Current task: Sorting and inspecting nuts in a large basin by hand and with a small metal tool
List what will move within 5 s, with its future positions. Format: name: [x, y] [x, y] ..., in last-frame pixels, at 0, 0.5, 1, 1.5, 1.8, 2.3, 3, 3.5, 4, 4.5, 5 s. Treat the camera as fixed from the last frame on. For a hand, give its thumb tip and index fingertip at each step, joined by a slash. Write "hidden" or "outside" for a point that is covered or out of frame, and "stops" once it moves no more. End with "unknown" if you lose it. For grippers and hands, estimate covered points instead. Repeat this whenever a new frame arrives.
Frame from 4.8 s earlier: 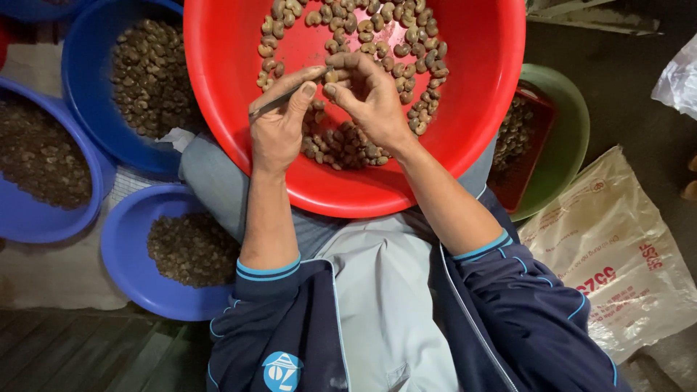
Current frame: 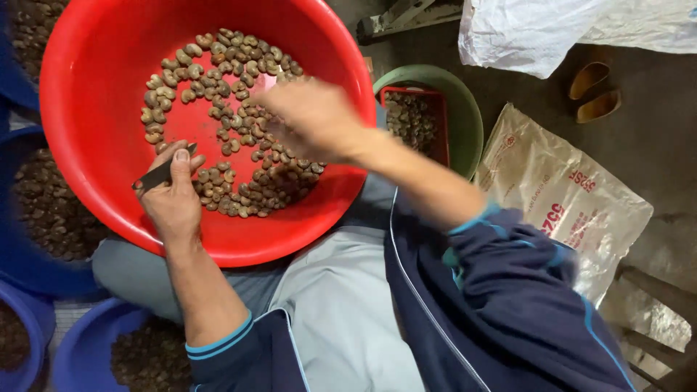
left hand: [182, 152]/[183, 142] [186, 151]/[187, 142] [181, 149]/[184, 141] [194, 150]/[198, 141] [197, 149]/[200, 137] [183, 151]/[188, 139] [183, 154]/[185, 143] [194, 153]/[197, 143] stops
right hand: [277, 122]/[260, 94] [246, 179]/[246, 174] [230, 160]/[230, 150] [221, 140]/[212, 134] [218, 141]/[208, 132] [214, 143]/[208, 136] [213, 145]/[209, 135] [214, 151]/[208, 132] [214, 154]/[214, 140] [212, 148]/[210, 141] [214, 147]/[209, 136]

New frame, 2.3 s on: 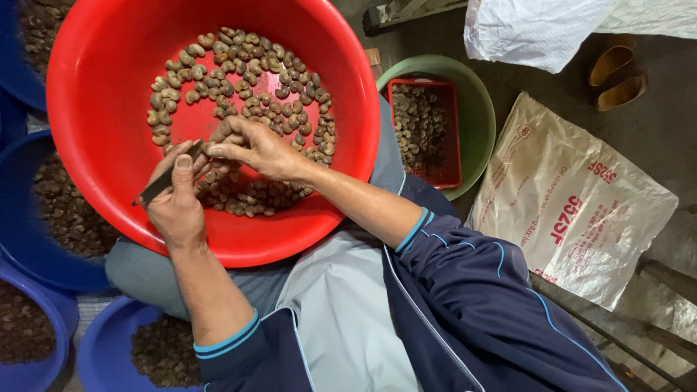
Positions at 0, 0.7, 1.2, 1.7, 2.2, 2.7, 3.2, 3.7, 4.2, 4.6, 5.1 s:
small metal knife: [168, 176] [168, 178] [174, 178] [177, 178] [173, 179] [175, 177] [169, 179] [156, 178] [153, 176] [140, 176] [138, 181]
left hand: [186, 157]/[191, 145] [186, 160]/[188, 148] [197, 159]/[199, 148] [195, 160]/[196, 148] [193, 158]/[195, 146] [196, 157]/[198, 146] [189, 159]/[193, 148] [173, 160]/[174, 147] [166, 162]/[169, 148] [148, 166]/[151, 147] [148, 169]/[152, 150]
right hand: [216, 148]/[211, 141] [216, 150]/[212, 140] [216, 156]/[210, 137] [217, 159]/[217, 145] [215, 153]/[213, 145] [217, 151]/[212, 140] [217, 153]/[212, 136] [295, 100]/[297, 78] [442, 123]/[457, 118] [335, 84]/[326, 69] [266, 116]/[257, 108]

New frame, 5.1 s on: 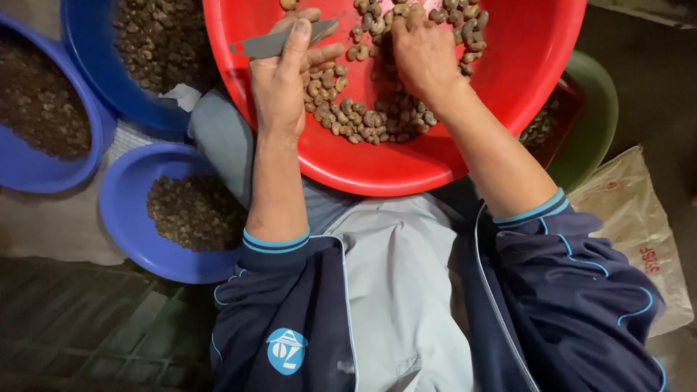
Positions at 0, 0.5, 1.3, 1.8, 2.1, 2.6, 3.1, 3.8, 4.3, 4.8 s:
small metal knife: [283, 40] [300, 44] [319, 60] [316, 54] [319, 54] [324, 53] [325, 58] [321, 52] stops
left hand: [302, 33]/[311, 13] [322, 35]/[332, 16] [355, 54]/[364, 39] [347, 49]/[354, 31] [350, 50]/[358, 33] [350, 46]/[356, 30] [356, 52]/[362, 39] [350, 47]/[356, 28] stops
right hand: [408, 41]/[406, 26] [378, 44]/[378, 21] [371, 55]/[368, 13] [373, 56]/[366, 17] [376, 56]/[368, 18] [368, 63]/[371, 24] [372, 58]/[370, 25] [368, 52]/[362, 33] [374, 47]/[366, 30] [372, 52]/[370, 37]

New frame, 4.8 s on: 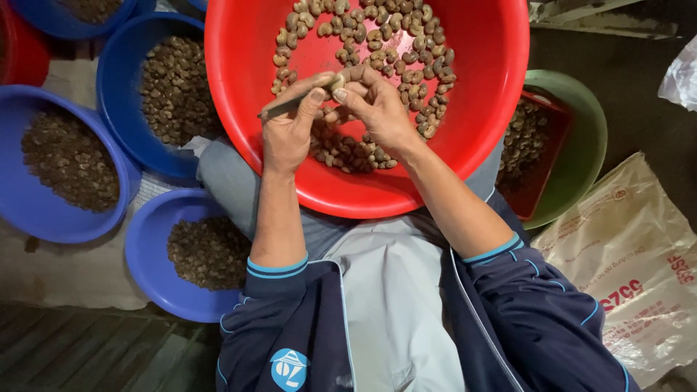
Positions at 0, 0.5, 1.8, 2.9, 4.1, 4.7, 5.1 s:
pale cashew nut: [337, 83] [382, 71] hidden hidden hidden hidden hidden
left hand: [320, 94]/[325, 79] [312, 92]/[316, 77] [305, 88]/[306, 73] [325, 96]/[329, 79] [320, 100]/[324, 81] [324, 99]/[329, 83] [324, 99]/[329, 85]
right hand: [340, 95]/[338, 82] [386, 76]/[381, 64] [388, 139]/[383, 119] [350, 87]/[345, 66] [352, 91]/[340, 74] [344, 103]/[344, 73] [340, 107]/[341, 75]

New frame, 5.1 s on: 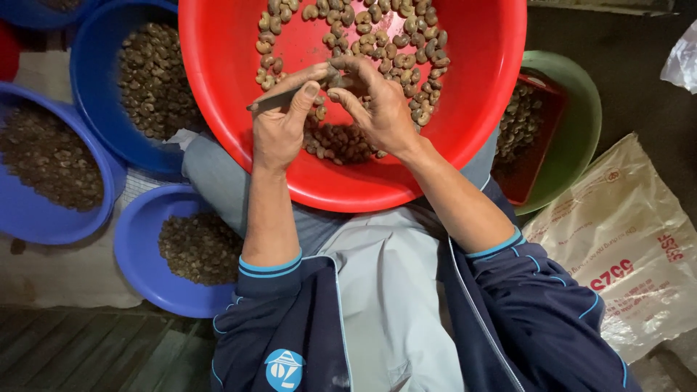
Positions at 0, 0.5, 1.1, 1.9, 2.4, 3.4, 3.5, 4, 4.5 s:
dark cashew nut: [334, 77] [337, 76] [338, 83] [340, 73] [396, 62] hidden hidden hidden hidden
left hand: [315, 88]/[321, 72] [315, 90]/[321, 74] [317, 90]/[323, 74] [317, 95]/[321, 75] [301, 79]/[304, 63] [301, 82]/[299, 64] [300, 82]/[298, 64] [298, 83]/[300, 67] [310, 88]/[314, 70]
right hand: [333, 95]/[333, 61] [330, 96]/[344, 68] [331, 98]/[344, 73] [345, 88]/[334, 65] [402, 77]/[393, 49] [540, 82]/[551, 63] [472, 78]/[473, 58] [367, 96]/[361, 81] [341, 82]/[339, 66]

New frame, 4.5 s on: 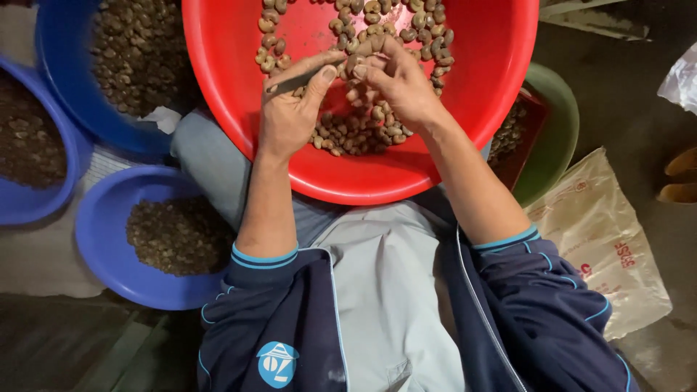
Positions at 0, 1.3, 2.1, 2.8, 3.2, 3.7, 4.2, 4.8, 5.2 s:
small metal knife: [302, 78] [312, 84] [316, 82] [316, 84] [317, 88] [315, 85] [312, 84] [311, 85] [315, 90]
left hand: [332, 73]/[337, 54] [342, 83]/[347, 66] [343, 80]/[348, 63] [345, 87]/[350, 69] [347, 88]/[351, 72] [344, 85]/[349, 68] [339, 81]/[344, 63] [344, 85]/[348, 66] [348, 90]/[354, 72]
right hand: [359, 70]/[357, 54] [363, 77]/[349, 45] [359, 86]/[348, 50] [358, 85]/[355, 45] [361, 87]/[352, 49] [351, 87]/[355, 49] [349, 92]/[352, 57] [355, 90]/[350, 56] [359, 90]/[351, 56]

